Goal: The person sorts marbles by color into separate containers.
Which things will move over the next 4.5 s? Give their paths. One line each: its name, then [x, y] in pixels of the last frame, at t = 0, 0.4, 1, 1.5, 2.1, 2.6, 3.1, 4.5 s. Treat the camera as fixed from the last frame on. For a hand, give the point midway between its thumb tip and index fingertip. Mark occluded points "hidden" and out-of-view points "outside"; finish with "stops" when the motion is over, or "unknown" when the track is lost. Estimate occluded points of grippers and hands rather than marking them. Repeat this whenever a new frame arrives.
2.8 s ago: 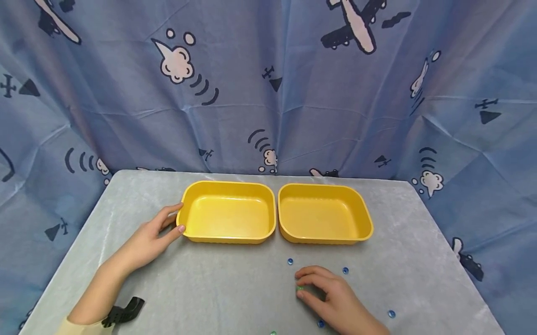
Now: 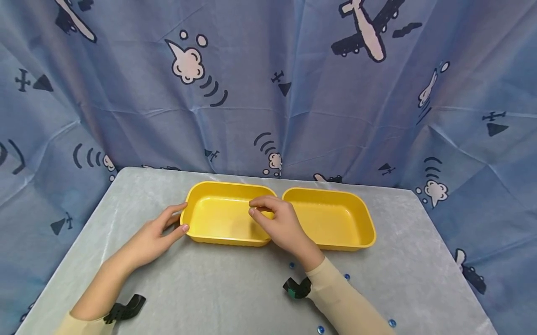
green glass marble: [253, 208] [251, 206] [246, 237] [246, 237] [246, 237] hidden hidden hidden
right hand: [259, 208] [258, 205] [261, 206] [266, 222] [265, 257] [275, 282] [280, 307] outside

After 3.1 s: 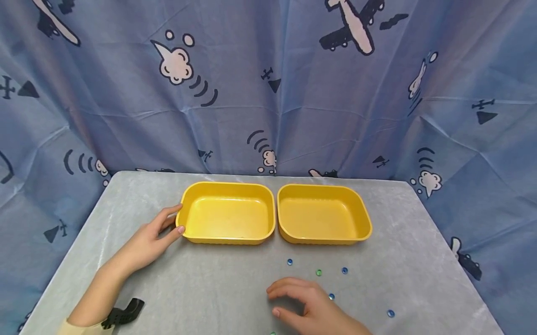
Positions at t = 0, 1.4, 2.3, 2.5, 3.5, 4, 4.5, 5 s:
green glass marble: [273, 333] hidden [273, 325] [272, 323] [267, 279] [264, 257] [256, 238] [248, 220]
right hand: [277, 304] [278, 334] [278, 324] [278, 321] [272, 281] [269, 257] [262, 240] [256, 221]

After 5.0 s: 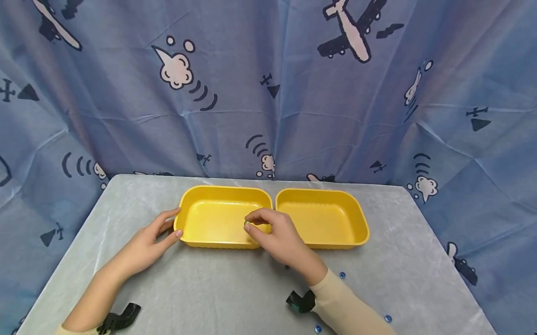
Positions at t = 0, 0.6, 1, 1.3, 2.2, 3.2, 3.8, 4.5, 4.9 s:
green glass marble: [247, 223] [236, 211] [237, 207] [235, 230] hidden hidden hidden hidden hidden
right hand: [254, 225] [244, 212] [244, 208] [250, 210] [273, 230] [308, 260] [318, 273] stops

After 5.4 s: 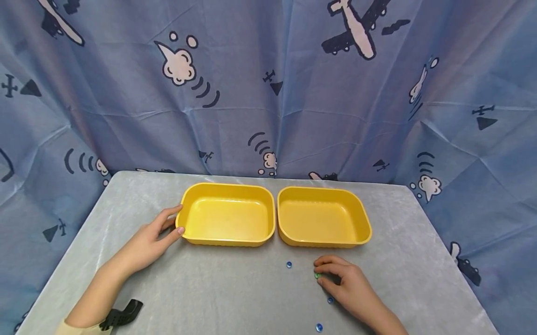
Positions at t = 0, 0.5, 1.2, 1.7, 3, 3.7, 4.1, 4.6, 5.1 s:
green glass marble: [317, 275] [316, 276] [314, 273] [311, 267] [281, 234] [257, 216] [247, 212] [236, 236] [236, 236]
right hand: [322, 274] [322, 276] [320, 274] [317, 266] [287, 238] [264, 218] [256, 214] [253, 211] [272, 211]

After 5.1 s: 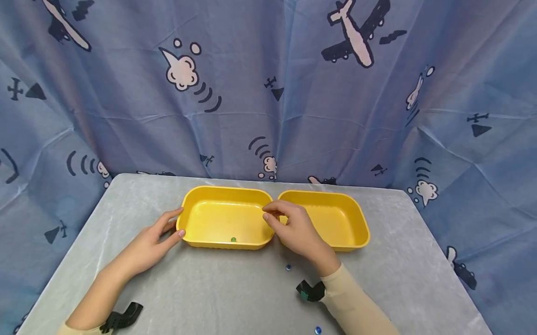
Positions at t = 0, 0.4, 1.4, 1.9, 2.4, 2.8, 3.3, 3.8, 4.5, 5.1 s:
blue glass marble: [288, 268] [288, 268] [288, 268] [288, 268] [288, 268] [289, 266] [291, 266] [298, 267] [323, 250] [332, 220]
left hand: [194, 219] [193, 219] [295, 274] [302, 263] [300, 266] [298, 267] [299, 269] [304, 271] [320, 254] [321, 228]
right hand: [272, 213] [299, 209] [365, 207] [359, 213] [356, 215] stops

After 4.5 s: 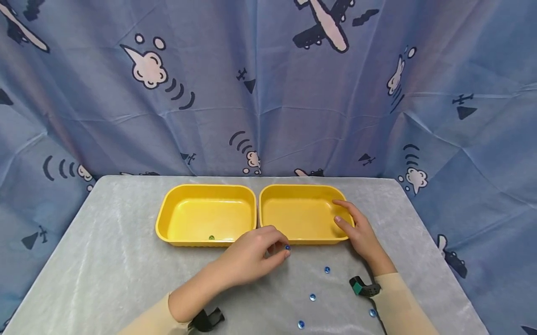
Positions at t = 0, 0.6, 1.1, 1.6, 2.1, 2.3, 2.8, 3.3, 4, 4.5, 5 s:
blue glass marble: [287, 248] [291, 217] [293, 204] [292, 199] [291, 225] stops
left hand: [298, 250] [300, 223] [300, 211] [299, 205] [299, 208] [302, 214] [318, 248] [322, 289] [314, 322] [310, 323] [309, 326]

